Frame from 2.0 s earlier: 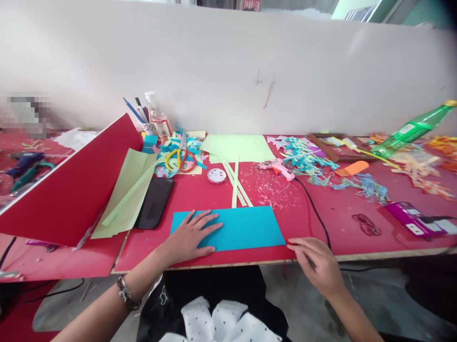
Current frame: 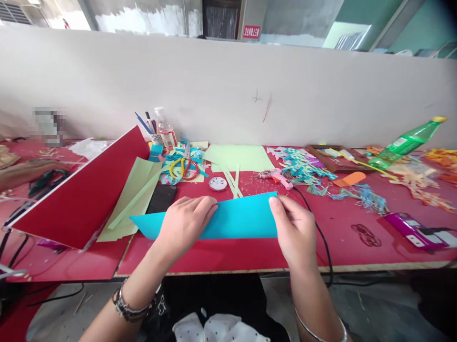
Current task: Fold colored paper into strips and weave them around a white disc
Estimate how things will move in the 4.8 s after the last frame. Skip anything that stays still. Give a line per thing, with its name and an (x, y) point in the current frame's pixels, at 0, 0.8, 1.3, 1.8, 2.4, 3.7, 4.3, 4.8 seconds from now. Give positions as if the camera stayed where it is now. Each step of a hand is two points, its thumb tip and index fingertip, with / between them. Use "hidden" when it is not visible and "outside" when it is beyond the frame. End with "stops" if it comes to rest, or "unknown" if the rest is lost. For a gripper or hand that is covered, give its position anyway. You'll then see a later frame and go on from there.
blue paper sheet: (216, 219) (221, 245) (223, 233) (222, 232) (225, 230) (224, 225) (225, 198) (232, 200)
left hand: (217, 207)/(211, 209) (228, 223)/(225, 225) (225, 224)/(231, 218) (201, 253)/(212, 231) (201, 252)/(212, 230) (212, 244)/(214, 233) (222, 186)/(214, 189) (174, 177)/(172, 173)
right hand: (272, 201)/(279, 221) (239, 219)/(239, 224) (241, 211)/(242, 212) (241, 210)/(242, 213) (211, 270)/(204, 251) (233, 241)/(229, 235) (230, 184)/(232, 189) (244, 186)/(245, 193)

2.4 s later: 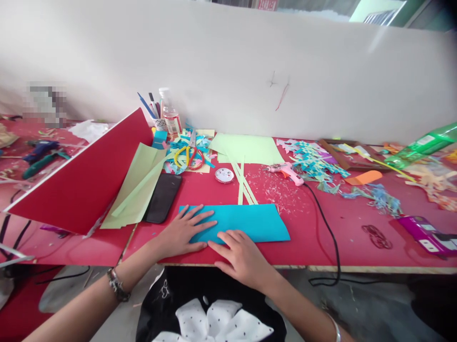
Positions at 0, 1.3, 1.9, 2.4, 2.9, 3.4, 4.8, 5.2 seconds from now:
blue paper sheet: (232, 223) (231, 218) (236, 192) (244, 195) (230, 217) (221, 217) (233, 246) (208, 236)
left hand: (206, 244)/(218, 223) (218, 236)/(220, 226) (234, 179)/(224, 181) (182, 166)/(179, 161) (230, 195)/(210, 205) (214, 202)/(199, 211) (242, 218)/(228, 226) (209, 209)/(197, 218)
right hand: (216, 263)/(209, 243) (240, 235)/(235, 228) (243, 177)/(244, 182) (259, 181)/(259, 188) (257, 188)/(255, 196) (265, 196)/(261, 189) (249, 212)/(252, 222) (291, 198)/(290, 207)

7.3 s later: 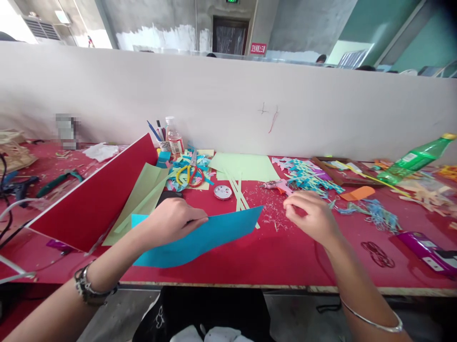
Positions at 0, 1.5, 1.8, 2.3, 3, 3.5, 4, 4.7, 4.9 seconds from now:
blue paper sheet: (196, 237) (224, 213) (229, 233) (234, 235) (226, 247) (224, 255) stops
left hand: (206, 220)/(196, 227) (209, 205)/(205, 219) (234, 218)/(227, 225) (181, 199)/(175, 211) (215, 173)/(212, 182) (223, 179)/(212, 191) (221, 179)/(209, 189) (218, 180)/(209, 192) (211, 180)/(206, 190)
right hand: (283, 208)/(281, 212) (252, 215)/(254, 204) (217, 235)/(227, 202) (270, 200)/(271, 210) (252, 212)/(247, 213) (248, 182)/(253, 195) (248, 188)/(256, 201) (247, 191)/(256, 204) (250, 190)/(260, 203)

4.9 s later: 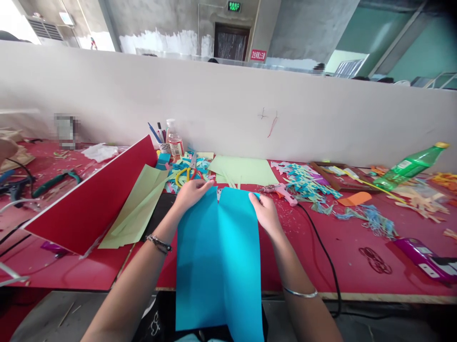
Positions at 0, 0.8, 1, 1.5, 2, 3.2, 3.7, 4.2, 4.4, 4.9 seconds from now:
blue paper sheet: (221, 261) (218, 258) (216, 260) (211, 247) (214, 237) (215, 241) (221, 239) (218, 247) (265, 227) (254, 221)
blue paper half sheet: hidden hidden hidden hidden hidden hidden hidden hidden (172, 228) (180, 235)
left hand: (211, 183)/(205, 193) (191, 192)/(189, 206) (188, 193)/(186, 205) (191, 217)/(196, 218) (182, 211)/(179, 226) (180, 211)/(183, 222) (187, 211)/(187, 220) (182, 211)/(175, 225) (157, 207)/(149, 224) (165, 208)/(166, 206)
right hand: (250, 194)/(260, 207) (250, 207)/(259, 221) (250, 208)/(261, 221) (251, 213)/(253, 221) (247, 218)/(255, 233) (250, 218)/(259, 233) (254, 221)/(263, 235) (255, 221)/(262, 235) (277, 218)/(278, 231) (267, 209)/(272, 222)

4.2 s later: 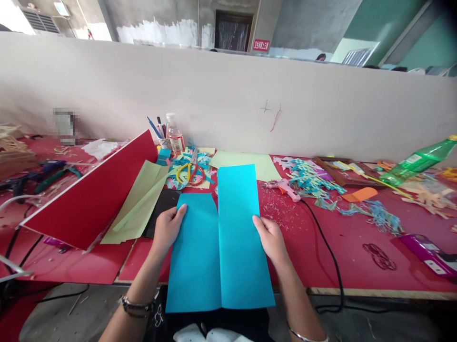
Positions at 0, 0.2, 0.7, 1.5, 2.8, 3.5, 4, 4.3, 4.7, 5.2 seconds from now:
blue paper sheet: (220, 242) (268, 223) (257, 216) (218, 218) stops
blue paper half sheet: hidden (174, 224) (182, 231) (207, 231) (199, 255) (208, 257) (207, 267) (205, 269) (209, 266) (229, 218)
left hand: (184, 206)/(176, 221) (158, 203)/(151, 219) (166, 203)/(167, 202) (191, 228)/(195, 232) (218, 202)/(215, 205) (212, 204)/(210, 210) (205, 210)/(204, 216) (198, 211)/(199, 216) (192, 208)/(193, 212) (158, 196)/(160, 195)
right hand: (258, 217)/(264, 231) (281, 214)/(281, 227) (271, 205)/(275, 218) (232, 205)/(222, 199) (222, 206)/(217, 207) (223, 213)/(223, 221) (206, 169)/(203, 171) (204, 163)/(200, 168) (199, 159)/(194, 174) (243, 210)/(237, 210)

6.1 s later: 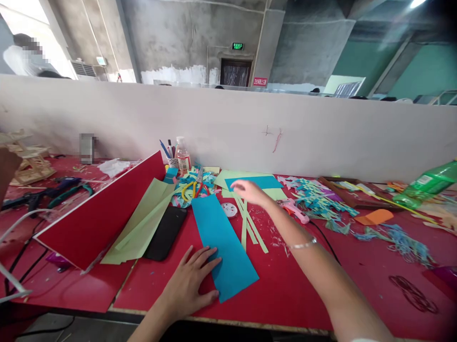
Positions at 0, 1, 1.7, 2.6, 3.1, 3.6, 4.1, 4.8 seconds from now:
blue paper sheet: (223, 243) (271, 239) (255, 288) (239, 278) (239, 276) (240, 274) (246, 274) (245, 274)
left hand: (213, 294)/(224, 261) (181, 241)/(176, 222) (195, 236)/(190, 213) (212, 283)/(211, 285) (209, 274)/(206, 274) (207, 272)/(207, 264) (239, 329)/(244, 281) (240, 331)/(244, 281)
right hand: (237, 191)/(233, 187) (274, 218)/(265, 212) (244, 261)/(241, 261) (246, 287)/(249, 286) (241, 271)/(245, 271) (243, 266)/(245, 268) stops

